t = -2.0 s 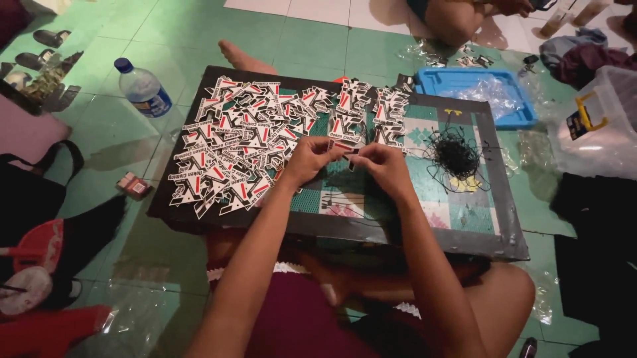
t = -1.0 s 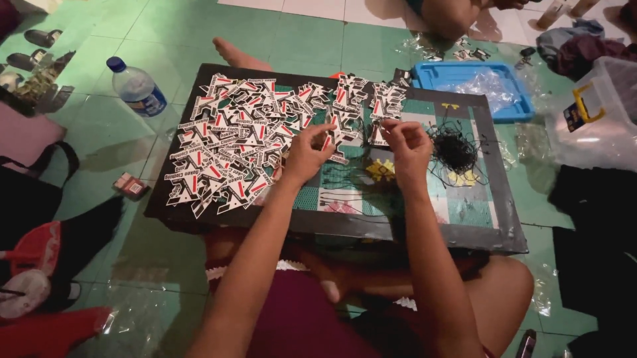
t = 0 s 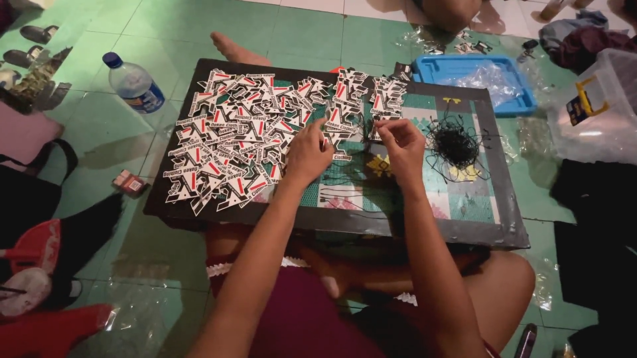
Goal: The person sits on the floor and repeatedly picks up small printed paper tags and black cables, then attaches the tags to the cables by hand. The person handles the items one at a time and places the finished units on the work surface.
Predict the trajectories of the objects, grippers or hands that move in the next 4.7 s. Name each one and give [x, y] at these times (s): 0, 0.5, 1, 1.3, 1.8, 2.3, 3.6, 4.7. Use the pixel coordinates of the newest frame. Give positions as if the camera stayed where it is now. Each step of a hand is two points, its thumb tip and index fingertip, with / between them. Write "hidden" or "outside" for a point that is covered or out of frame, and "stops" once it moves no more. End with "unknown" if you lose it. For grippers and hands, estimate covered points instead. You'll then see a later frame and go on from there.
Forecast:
printed paper tag: hidden hidden hidden hidden hidden hidden [253, 126] [289, 116]
thin black cord: [360, 133] [360, 136] [359, 138] [361, 140] [348, 139] [364, 142] stops
thin black cord: hidden hidden hidden hidden hidden hidden [385, 173] [380, 154]
left hand: [327, 149]/[327, 123] [327, 148]/[329, 141] [336, 150]/[329, 129] [326, 149]/[333, 132] [323, 148]/[333, 134] [328, 151]/[336, 137] [263, 130]/[248, 115] [289, 113]/[286, 114]
right hand: [378, 127]/[382, 128] [377, 129]/[380, 128] [373, 131]/[378, 129] [384, 126]/[386, 124] [364, 139]/[365, 137] [387, 126]/[389, 123] [404, 162]/[401, 160] [393, 158]/[387, 153]

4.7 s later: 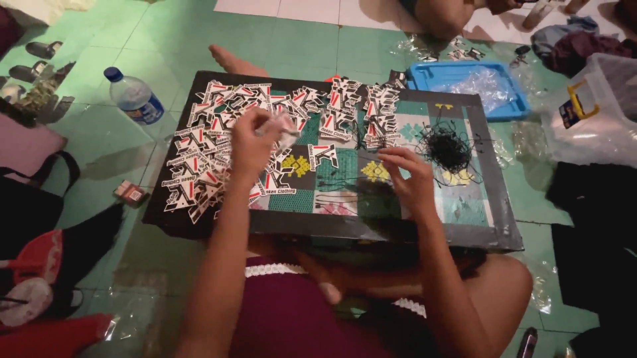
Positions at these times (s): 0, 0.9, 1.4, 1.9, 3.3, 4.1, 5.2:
printed paper tag: [281, 124] [341, 161] [351, 165] [352, 168] [322, 158] stops
thin black cord: [371, 159] [357, 170] [357, 171] [356, 174] [366, 153] [359, 158] hidden
left hand: [280, 121]/[278, 122] [345, 160]/[333, 162] [352, 176]/[352, 162] [348, 170]/[348, 164] [324, 160]/[319, 152] [337, 167]/[338, 171] [361, 191]/[361, 175]
right hand: [384, 163]/[378, 158] [356, 164]/[357, 163] [358, 166]/[372, 149] [356, 174]/[358, 170] [393, 153]/[399, 147] [391, 170]/[392, 169] [373, 204]/[363, 183]

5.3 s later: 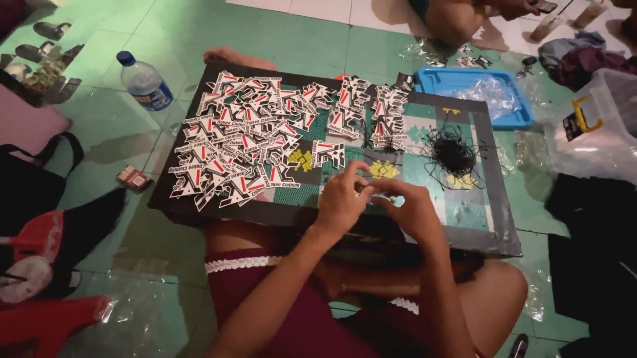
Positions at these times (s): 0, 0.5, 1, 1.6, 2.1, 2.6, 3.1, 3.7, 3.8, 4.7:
printed paper tag: hidden hidden hidden [326, 140] [355, 173] [359, 174] [360, 174] [333, 150] [333, 147] [324, 150]
thin black cord: [371, 185] [379, 185] [378, 184] [371, 168] [365, 179] [365, 180] [363, 181] [388, 153] [386, 151] [371, 158]
left hand: [371, 190]/[368, 170] [295, 139]/[286, 127] [290, 142]/[281, 121] [330, 148]/[331, 150] [352, 169]/[345, 182] [356, 176]/[353, 181] [359, 172]/[359, 173] [329, 151]/[327, 138] [332, 151]/[328, 136] [318, 145]/[317, 132]
right hand: [375, 202]/[368, 185] [404, 175]/[404, 172] [402, 176]/[403, 171] [381, 172]/[383, 168] [364, 177]/[368, 178] [366, 176]/[371, 178] [365, 179]/[367, 176] [429, 153]/[433, 157] [424, 152]/[428, 155] [400, 162]/[401, 160]

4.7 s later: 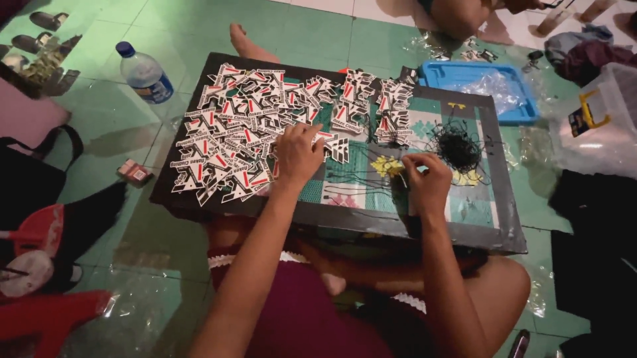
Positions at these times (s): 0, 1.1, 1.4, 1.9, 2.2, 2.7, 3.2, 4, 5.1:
printed paper tag: hidden hidden hidden hidden [278, 125] [380, 151] [372, 171] [367, 170] [322, 145]
thin black cord: hidden [384, 177] [385, 177] [388, 166] [390, 159] [385, 160] [379, 175] [369, 178] [369, 154]
left hand: [321, 140]/[320, 127] [278, 153]/[277, 144] [282, 159]/[289, 148] [280, 158]/[286, 148] [277, 144]/[281, 134] [366, 155]/[373, 148] [373, 181]/[380, 164] [374, 172]/[378, 169] [322, 138]/[319, 131]
right hand: [405, 158]/[405, 156] [407, 170]/[411, 162] [413, 168]/[407, 166] [408, 168]/[406, 161] [410, 160]/[405, 152] [388, 163]/[389, 161] [382, 167]/[385, 168] [376, 172]/[381, 169] [393, 157]/[396, 156]

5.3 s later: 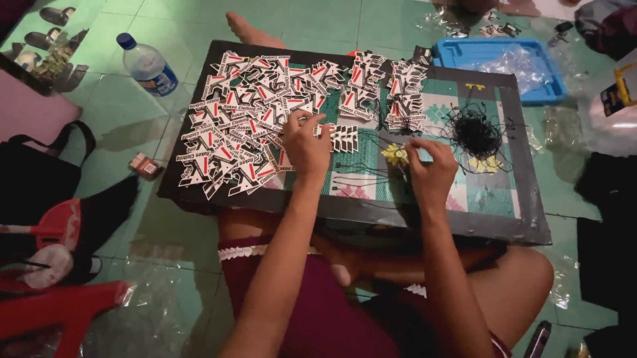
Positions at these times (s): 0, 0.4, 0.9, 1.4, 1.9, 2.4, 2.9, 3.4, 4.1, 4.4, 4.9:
printed paper tag: hidden hidden hidden hidden [278, 106] [368, 134] [374, 142] [386, 151] [375, 150] [336, 128] [319, 136]
thin black cord: hidden hidden [384, 174] [394, 173] [391, 155] [389, 145] [386, 150] [389, 157] [383, 156] [389, 139] [375, 143]
left hand: [326, 126]/[324, 118] [308, 120]/[311, 114] [263, 154]/[258, 137] [282, 132]/[260, 115] [275, 113]/[276, 111] [366, 144]/[359, 142] [369, 149]/[363, 140] [378, 162]/[383, 155] [369, 147]/[370, 148] [327, 128]/[328, 117] [316, 133]/[307, 113]
right hand: [407, 145]/[410, 141] [416, 161]/[417, 159] [411, 171]/[411, 168] [422, 168]/[419, 166] [421, 158]/[408, 153] [395, 145]/[390, 141] [390, 148]/[387, 146] [391, 152]/[402, 134] [389, 156]/[393, 153] [423, 138]/[424, 139] [395, 150]/[399, 148]

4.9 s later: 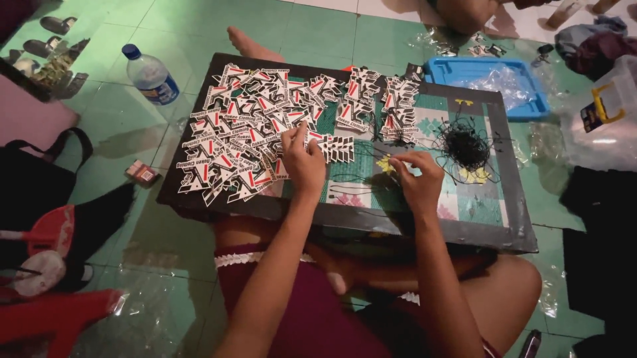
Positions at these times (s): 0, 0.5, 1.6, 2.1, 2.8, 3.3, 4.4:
thin black cord: hidden hidden hidden hidden [369, 167] [396, 160] [394, 164]
left hand: [314, 143]/[306, 123] [322, 145]/[308, 124] [314, 150]/[316, 146] [267, 145]/[261, 132] [286, 129]/[271, 128] [283, 129]/[266, 112] [366, 171]/[368, 166]
right hand: [390, 159]/[394, 157] [395, 156]/[400, 154] [402, 179]/[404, 176] [340, 185]/[338, 174] [374, 159]/[376, 157] [421, 151]/[419, 151] [398, 160]/[402, 159]

